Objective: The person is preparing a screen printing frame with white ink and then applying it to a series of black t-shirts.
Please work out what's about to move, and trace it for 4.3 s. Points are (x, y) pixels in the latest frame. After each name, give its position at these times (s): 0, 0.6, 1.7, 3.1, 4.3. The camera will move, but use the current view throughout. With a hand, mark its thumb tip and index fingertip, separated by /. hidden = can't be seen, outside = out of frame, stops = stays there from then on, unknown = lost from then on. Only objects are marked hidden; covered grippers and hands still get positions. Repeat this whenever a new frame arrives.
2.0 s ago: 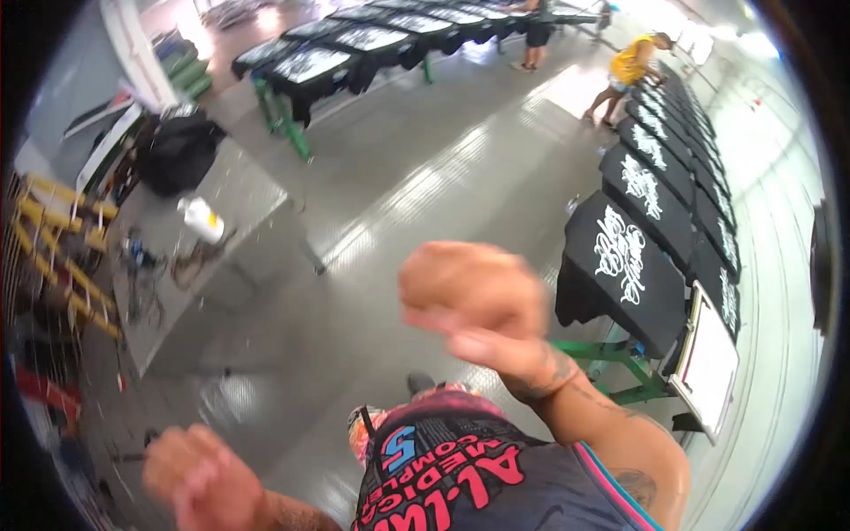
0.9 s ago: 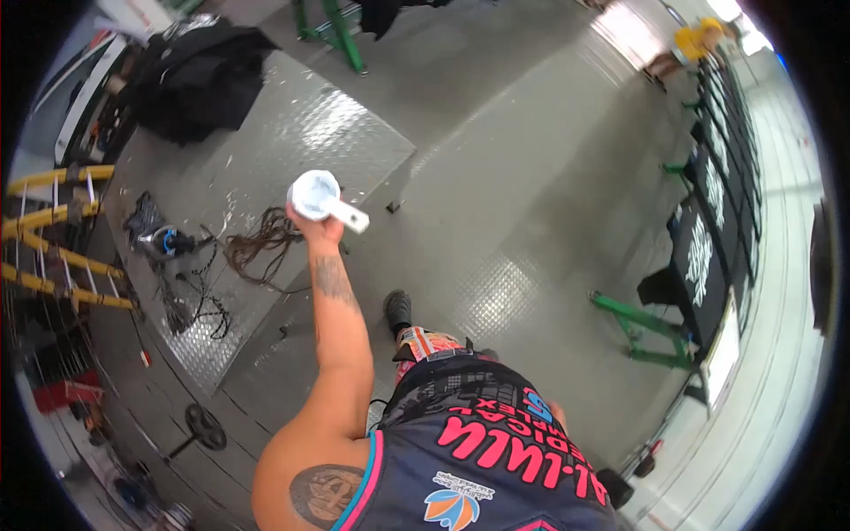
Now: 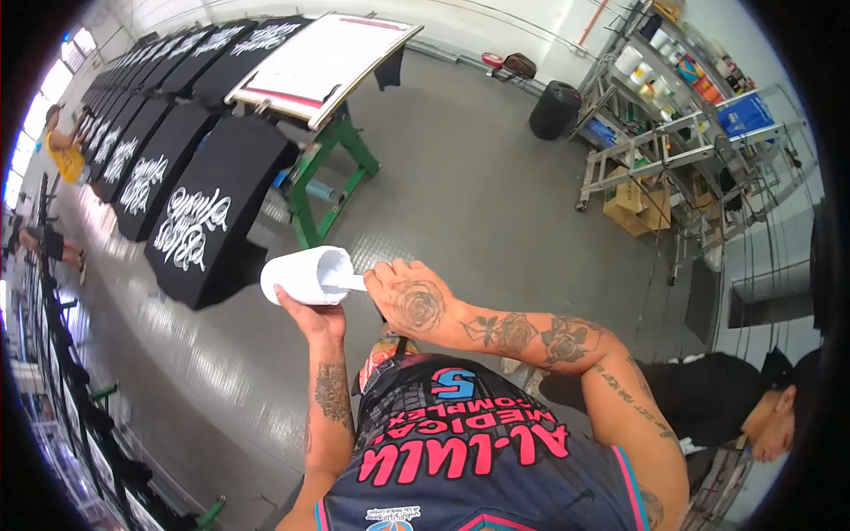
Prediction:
white ink tub with yellow label: (305, 276) (389, 62) (327, 21) (337, 26) outside
white ink spatula: (348, 281) (430, 29) (362, 4) (313, 52) (297, 64)
left hand: (272, 290)/(297, 262) (360, 48)/(377, 50) (301, 35)/(302, 29) (379, 100)/(336, 118) (407, 65)/(371, 86)
right hand: (387, 303)/(380, 281) (455, 50)/(454, 42) (371, 5)/(377, 6) (308, 28)/(305, 27) (282, 52)/(276, 54)

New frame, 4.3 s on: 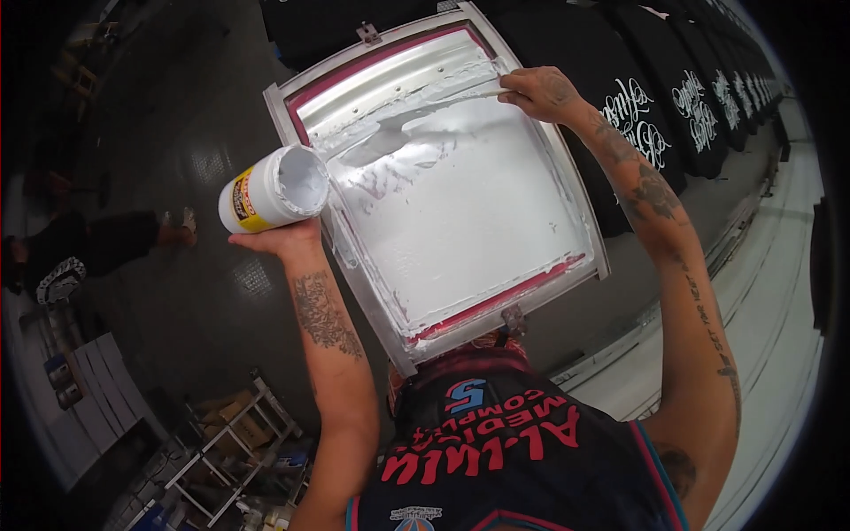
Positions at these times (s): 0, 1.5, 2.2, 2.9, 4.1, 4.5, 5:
white ink tub with yellow label: (274, 190) (342, 120) (291, 173) (322, 145) (304, 118) (283, 165) (280, 222)
white ink spatula: (438, 106) (469, 130) (423, 105) (461, 90) (455, 113) (457, 91) (480, 97)
left hand: (232, 244)/(252, 180) (282, 166)/(312, 91) (259, 233)/(263, 165) (274, 200)/(290, 137) (254, 174)/(283, 93) (250, 225)/(260, 143) (247, 284)/(253, 203)
right hand: (503, 97)/(513, 89) (520, 137)/(540, 155) (492, 92)/(500, 85) (531, 84)/(544, 77) (531, 109)/(551, 131) (510, 75)/(519, 70) (537, 105)/(549, 96)

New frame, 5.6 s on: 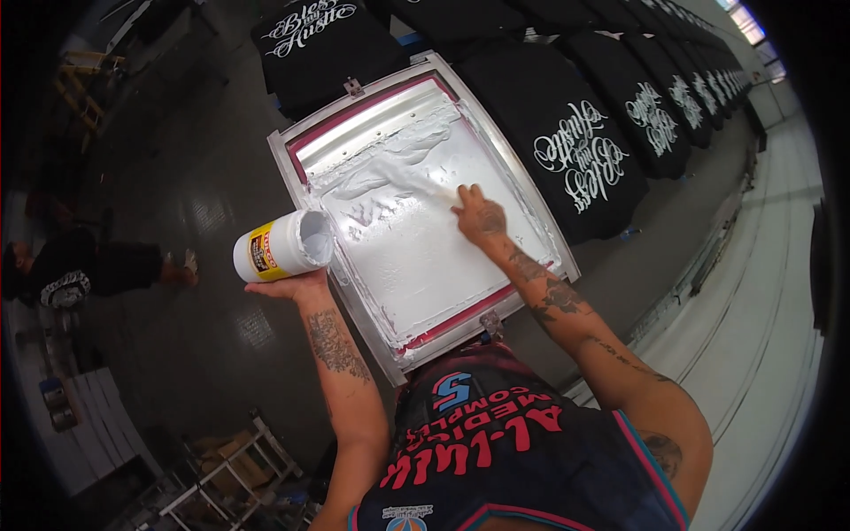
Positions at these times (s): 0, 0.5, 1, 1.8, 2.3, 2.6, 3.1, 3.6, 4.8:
white ink tub with yellow label: (270, 267) (261, 281) (269, 246) (269, 201) (191, 150) (165, 123) (131, 146) (116, 181) hidden
white ink spatula: (418, 182) (430, 178) (380, 237) (207, 252) (211, 157) (177, 112) (141, 130) (111, 157) hidden
right hand: (456, 209)/(463, 196) (443, 215)/(458, 208) (419, 266)/(433, 256) (272, 264)/(287, 243) (200, 176)/(211, 140) (154, 145)/(153, 115) (137, 154)/(132, 141) (134, 175)/(130, 160) (384, 115)/(374, 106)

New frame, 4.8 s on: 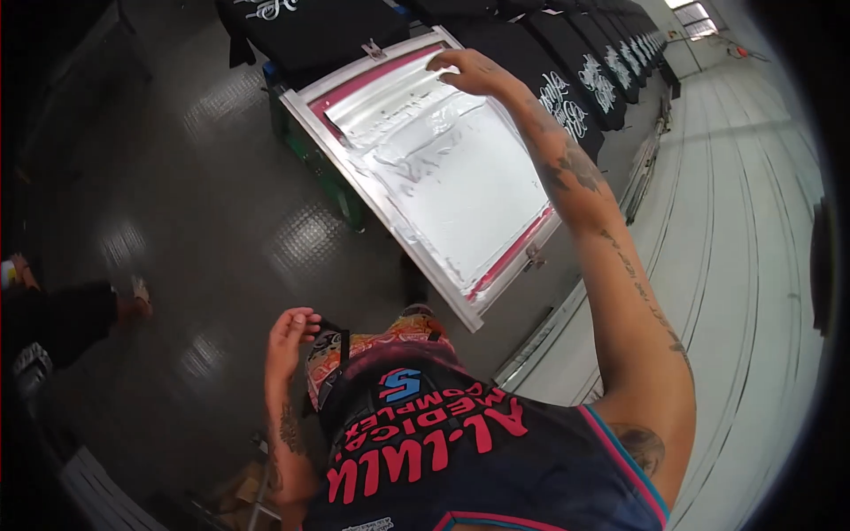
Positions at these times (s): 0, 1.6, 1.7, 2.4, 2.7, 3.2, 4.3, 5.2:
aluminum squeegee: (392, 97) (415, 109) (417, 111) (521, 242) (474, 150) (471, 183) (434, 144) (474, 199)
left hand: (299, 315)/(310, 313) (526, 262)/(528, 273) (526, 262)/(527, 273) (526, 254)/(522, 264) (523, 266)/(517, 277) (448, 241)/(443, 222) (383, 187)/(371, 180) (427, 249)/(425, 237)
right hand: (443, 74)/(426, 65) (439, 101)/(419, 95) (440, 102)/(420, 96) (546, 229)/(534, 226) (500, 140)/(484, 131) (489, 180)/(481, 177) (487, 115)/(477, 108) (527, 170)/(523, 163)

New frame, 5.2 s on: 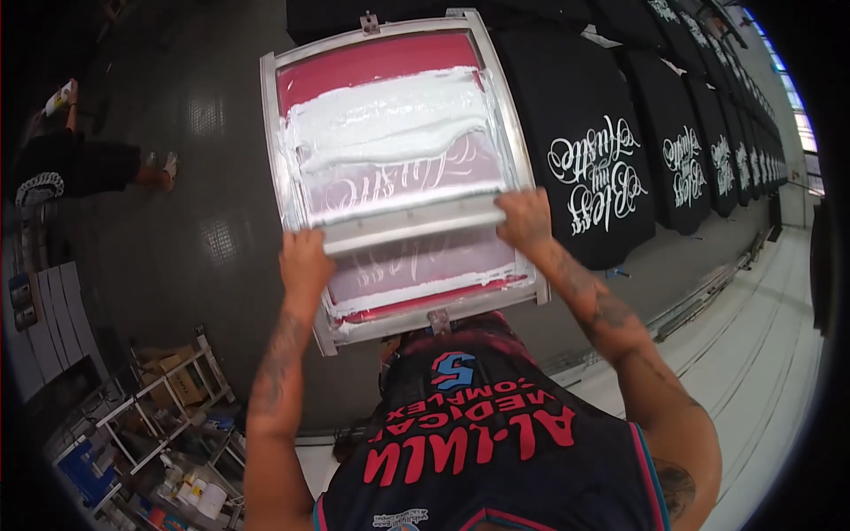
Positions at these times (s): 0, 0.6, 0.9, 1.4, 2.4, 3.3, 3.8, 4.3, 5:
aluminum squeegee: (412, 223) (428, 279) (430, 292) (400, 149) (389, 110) (400, 137) (439, 314) (389, 105) (512, 170)
screen printing frame: (402, 179) (402, 179) (402, 179) (402, 179) (402, 179) (404, 187) (414, 175) (411, 191) (406, 202)
left hand: (319, 250)/(322, 238) (332, 304)/(330, 292) (338, 318)/(339, 309) (308, 172)/(306, 163) (411, 341)/(414, 354) (454, 326)/(454, 336) (460, 326)/(455, 328) (452, 337)/(450, 348) (299, 302)/(298, 304)
right hand: (504, 219)/(500, 208) (516, 261)/(515, 248) (521, 285)/(514, 276) (490, 140)/(487, 131) (426, 105)/(416, 92) (438, 128)/(416, 121) (477, 318)/(461, 307) (420, 100)/(401, 90) (520, 187)/(522, 173)

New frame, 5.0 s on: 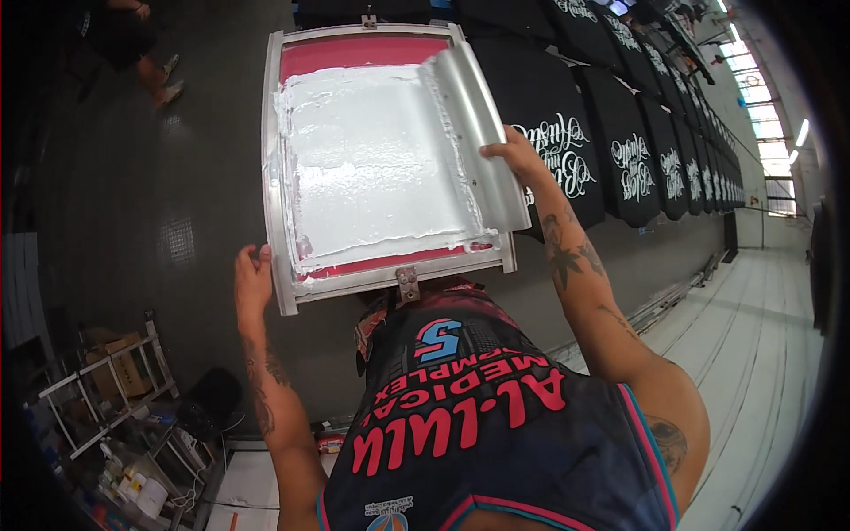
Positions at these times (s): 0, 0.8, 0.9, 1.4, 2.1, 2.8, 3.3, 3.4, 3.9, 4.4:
aluminum squeegee: (475, 139) (589, 167) (593, 162) (591, 152) (598, 148) (576, 112) (568, 118) (567, 122) (569, 168) (564, 232)
screen printing frame: (379, 162) (518, 160) (525, 156) (518, 151) (508, 169) (511, 151) (504, 154) (504, 155) (519, 154) (519, 154)
left hand: (265, 246)/(261, 255) (416, 227)/(412, 242) (431, 222)/(427, 235) (415, 208)/(412, 229) (432, 219)/(430, 242) (461, 226)/(470, 238) (461, 223)/(466, 232) (459, 219)/(462, 227) (523, 160)/(524, 143) (505, 252)/(518, 231)
right hand: (482, 152)/(484, 145) (603, 179)/(591, 168) (604, 173)/(593, 164) (596, 151)/(586, 147) (604, 164)/(593, 160) (595, 142)/(593, 138) (590, 150)/(587, 143) (590, 152)/(586, 143) (606, 172)/(601, 162) (601, 231)/(600, 223)

